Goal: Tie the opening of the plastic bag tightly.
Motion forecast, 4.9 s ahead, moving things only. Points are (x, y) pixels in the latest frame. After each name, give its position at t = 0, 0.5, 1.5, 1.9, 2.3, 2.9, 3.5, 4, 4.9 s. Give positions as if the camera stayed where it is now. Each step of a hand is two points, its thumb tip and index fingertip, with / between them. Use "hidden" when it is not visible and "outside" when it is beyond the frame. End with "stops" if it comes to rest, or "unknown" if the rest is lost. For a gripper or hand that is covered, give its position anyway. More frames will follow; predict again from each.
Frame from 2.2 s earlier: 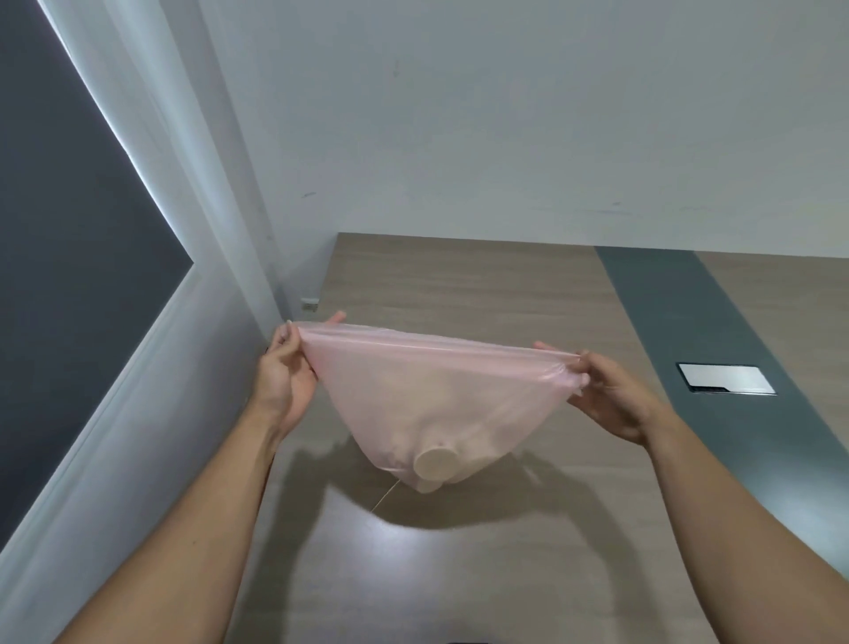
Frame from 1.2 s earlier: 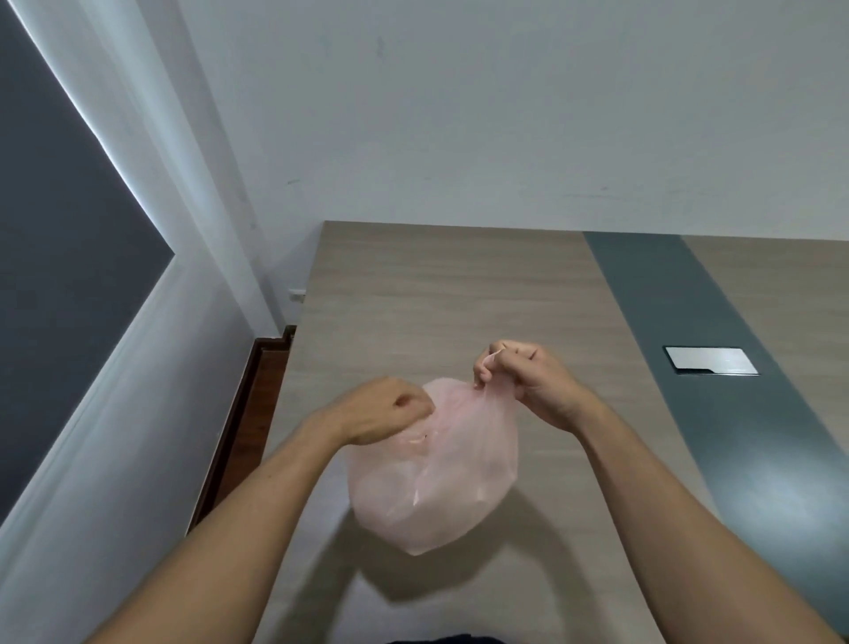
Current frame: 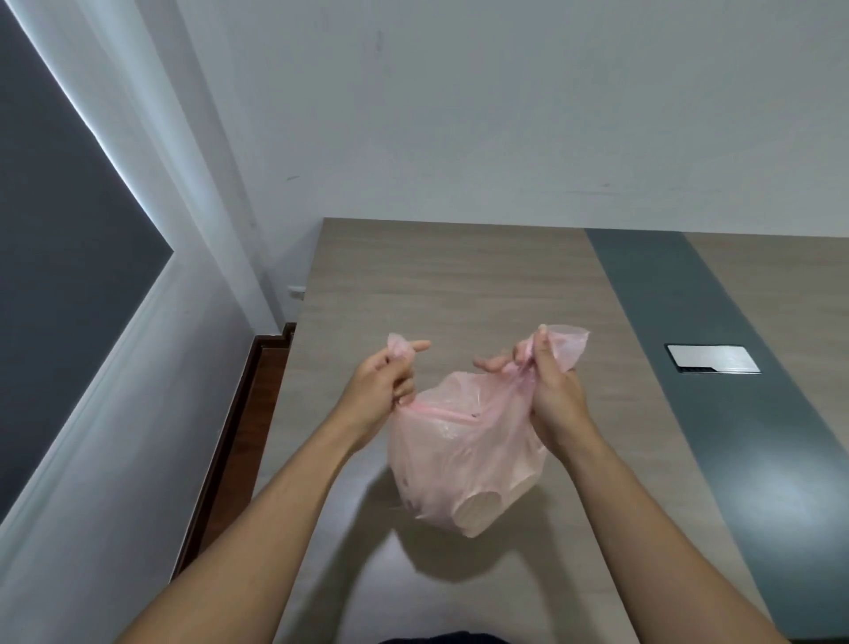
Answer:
pink plastic bag: (467, 449) (475, 417) (466, 469) (465, 466) (467, 455) (451, 473) (455, 473) (452, 468) (444, 481)
left hand: (408, 355)/(422, 351) (415, 391)/(429, 390) (403, 363)/(406, 384) (407, 351)/(434, 374) (464, 373)/(454, 348) (434, 362)/(440, 356) (446, 379)/(456, 363) (438, 378)/(446, 353) (430, 378)/(444, 403)
right hand: (537, 328)/(511, 365) (561, 295)/(544, 326) (479, 353)/(490, 380) (484, 357)/(474, 368) (471, 380)/(472, 377) (440, 395)/(447, 347) (468, 360)/(476, 378) (459, 373)/(460, 416) (437, 400)/(456, 425)

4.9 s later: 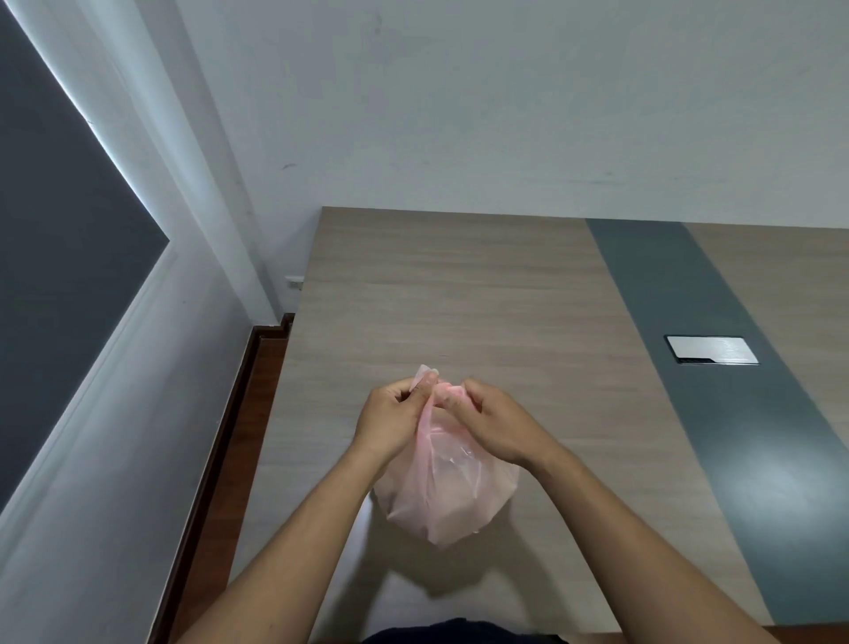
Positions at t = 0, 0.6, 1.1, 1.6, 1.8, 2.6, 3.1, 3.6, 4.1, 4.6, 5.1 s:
pink plastic bag: (444, 471) (452, 478) (438, 466) (412, 433) (425, 458) (440, 432) (440, 441) (440, 460) (435, 485) (438, 480) (439, 473)
left hand: (431, 369)/(445, 394) (424, 381)/(435, 409) (409, 386)/(427, 403) (378, 395)/(377, 430) (368, 396)/(373, 428) (408, 382)/(424, 380) (396, 373)/(414, 407) (434, 396)/(430, 370) (432, 425)/(425, 429) (429, 425)/(420, 429) (434, 411)/(429, 412)
right hand: (438, 391)/(457, 416) (444, 403)/(443, 394) (451, 394)/(443, 385) (469, 414)/(464, 414) (478, 430)/(473, 432) (461, 374)/(449, 384) (449, 391)/(453, 380) (453, 394)/(446, 389) (444, 436)/(435, 396) (449, 403)/(457, 417) (452, 401)/(440, 416)

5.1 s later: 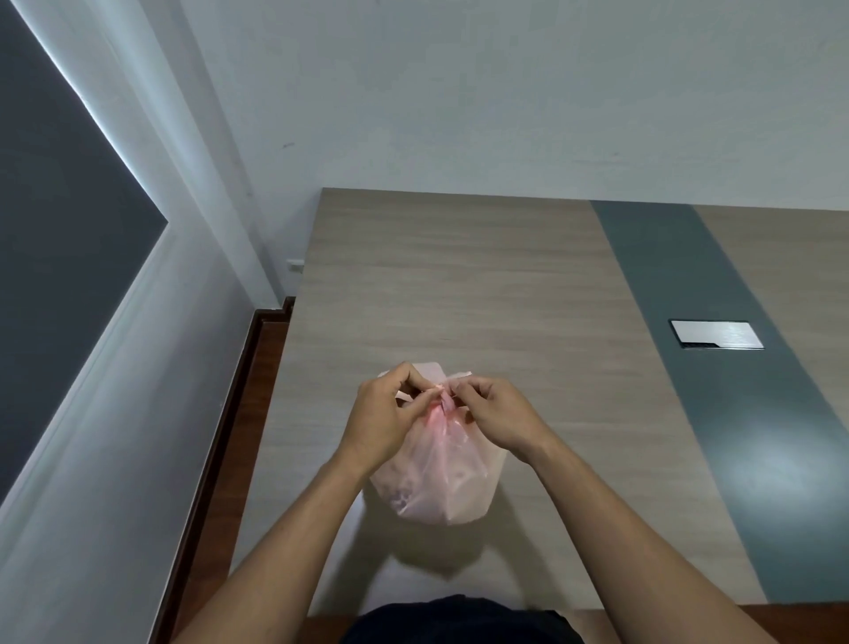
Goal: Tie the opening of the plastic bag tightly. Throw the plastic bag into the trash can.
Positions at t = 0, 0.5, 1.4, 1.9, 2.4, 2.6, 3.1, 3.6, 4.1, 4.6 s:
pink plastic bag: (439, 454) (428, 451) (430, 454) (427, 453) (429, 454) (428, 471) (413, 571) outside outside outside
left hand: (434, 393)/(429, 394) (433, 404)/(427, 407) (417, 416)/(411, 422) (404, 425)/(398, 430) (416, 458)/(417, 461) (422, 479)/(415, 457) (414, 611)/(419, 600) outside outside outside
right hand: (453, 383)/(440, 399) (444, 430)/(444, 430) (449, 417)/(458, 420) (448, 424)/(461, 432) (439, 440)/(458, 448) (442, 464)/(460, 467) (447, 623)/(424, 587) outside outside outside

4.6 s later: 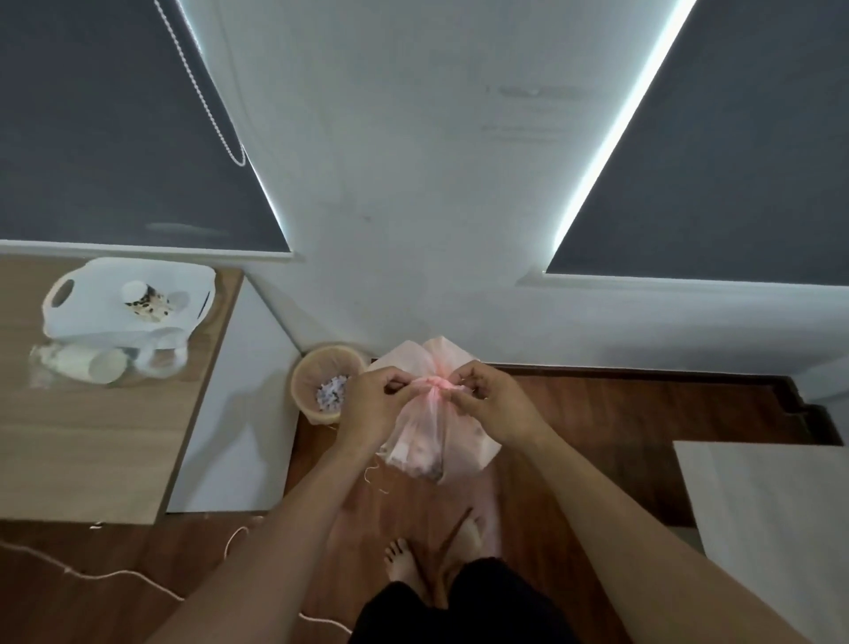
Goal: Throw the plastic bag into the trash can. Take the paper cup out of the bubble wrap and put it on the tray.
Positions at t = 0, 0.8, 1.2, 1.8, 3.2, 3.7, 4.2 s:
pink plastic bag: (435, 413) (409, 390) (416, 407) (389, 398) stops
left hand: (425, 389)/(420, 389) (394, 365)/(396, 362) (401, 385)/(402, 384) (383, 377)/(385, 376) (133, 397)/(145, 395) (35, 394)/(49, 389) (4, 386)/(17, 383)
right hand: (443, 391)/(451, 388) (412, 366)/(417, 363) (414, 389)/(418, 387) (411, 374)/(410, 370) (219, 356)/(220, 348) (130, 361)/(140, 355) (119, 344)/(154, 344)

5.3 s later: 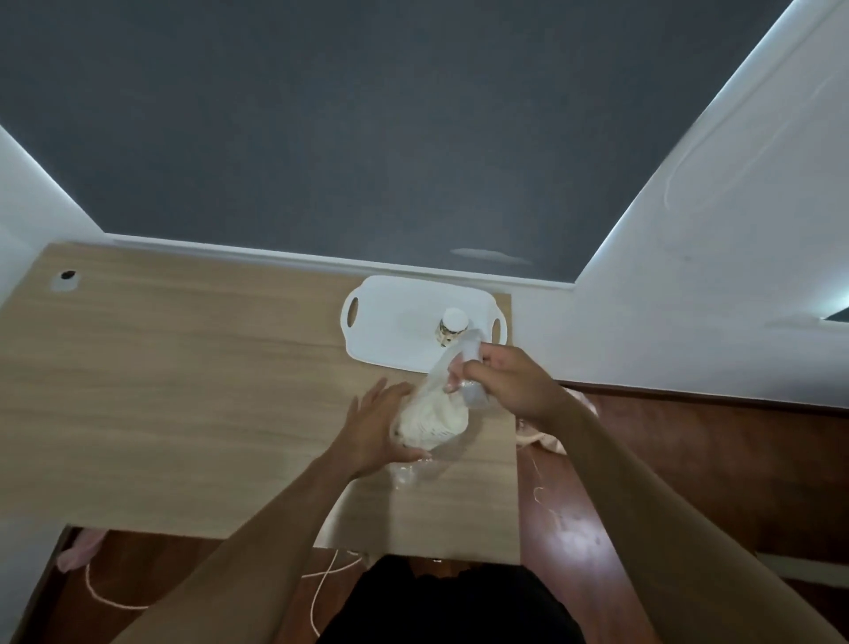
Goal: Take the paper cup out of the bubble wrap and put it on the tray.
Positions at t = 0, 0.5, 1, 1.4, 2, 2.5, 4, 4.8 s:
clear plastic wrap sleeve: (438, 405) (449, 389) (447, 379) (445, 383) (428, 367) (374, 340) (401, 320) (436, 357)
stack of patterned paper cups: (440, 416) (429, 385) (439, 368) (443, 363) (451, 351) (499, 321) (456, 302) (451, 303)
stack of patterned paper cups: (411, 425) (394, 392) (409, 372) (421, 371) (384, 357) (337, 375) (381, 363) (392, 361)
left hand: (432, 459)/(413, 388) (401, 425)/(421, 364) (413, 397)/(428, 346) (443, 398)/(431, 348) (399, 382)/(394, 342) (369, 355)/(346, 353) (405, 337)/(380, 326) (407, 373)/(403, 328)
right hand: (460, 368)/(448, 379) (481, 389)/(463, 373) (485, 391)/(467, 395) (473, 383)/(463, 378) (483, 363)/(485, 370) (511, 325)/(504, 327) (450, 316)/(469, 298) (495, 336)/(474, 333)

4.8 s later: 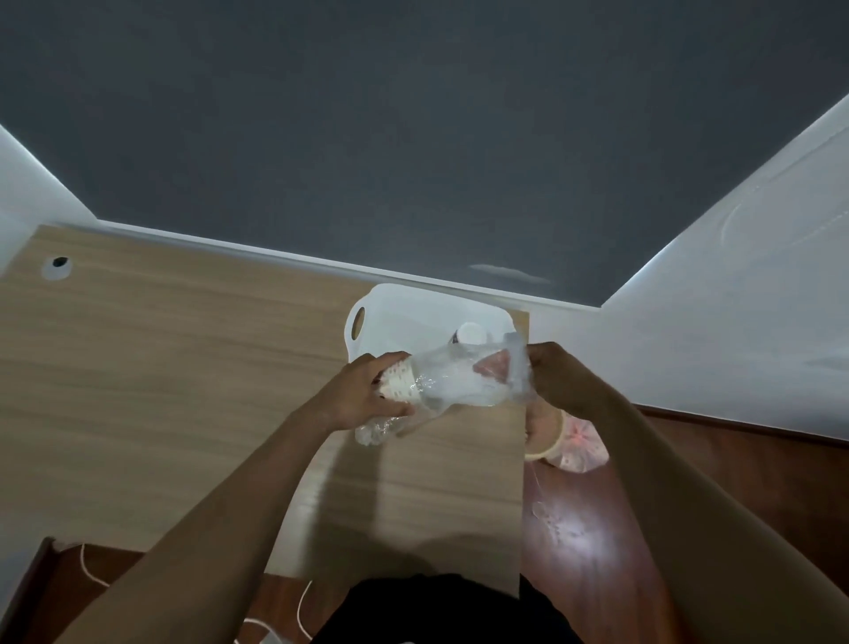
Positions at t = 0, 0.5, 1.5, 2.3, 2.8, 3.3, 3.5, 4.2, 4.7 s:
clear plastic wrap sleeve: (444, 381) (449, 420) (436, 386) (406, 346) (395, 295) (451, 272) (445, 270) (430, 291) (482, 310)
stack of patterned paper cups: (397, 385) (421, 410) (461, 384) (517, 318) (466, 338) (473, 339) (485, 328) (473, 334) (486, 339)
left hand: (413, 413)/(411, 358) (420, 443)/(427, 389) (360, 396)/(357, 398) (350, 404)/(360, 412) (411, 363)/(412, 349) (445, 352)/(452, 327) (437, 347)/(440, 323) (419, 355)/(418, 330) (458, 389)/(445, 347)
right hand: (514, 378)/(491, 375) (511, 422)/(502, 405) (518, 398)/(513, 415) (546, 330)/(528, 331) (495, 347)/(487, 351) (454, 368)/(476, 320) (462, 349)/(490, 318) (482, 333)/(496, 320) (460, 364)/(458, 376)

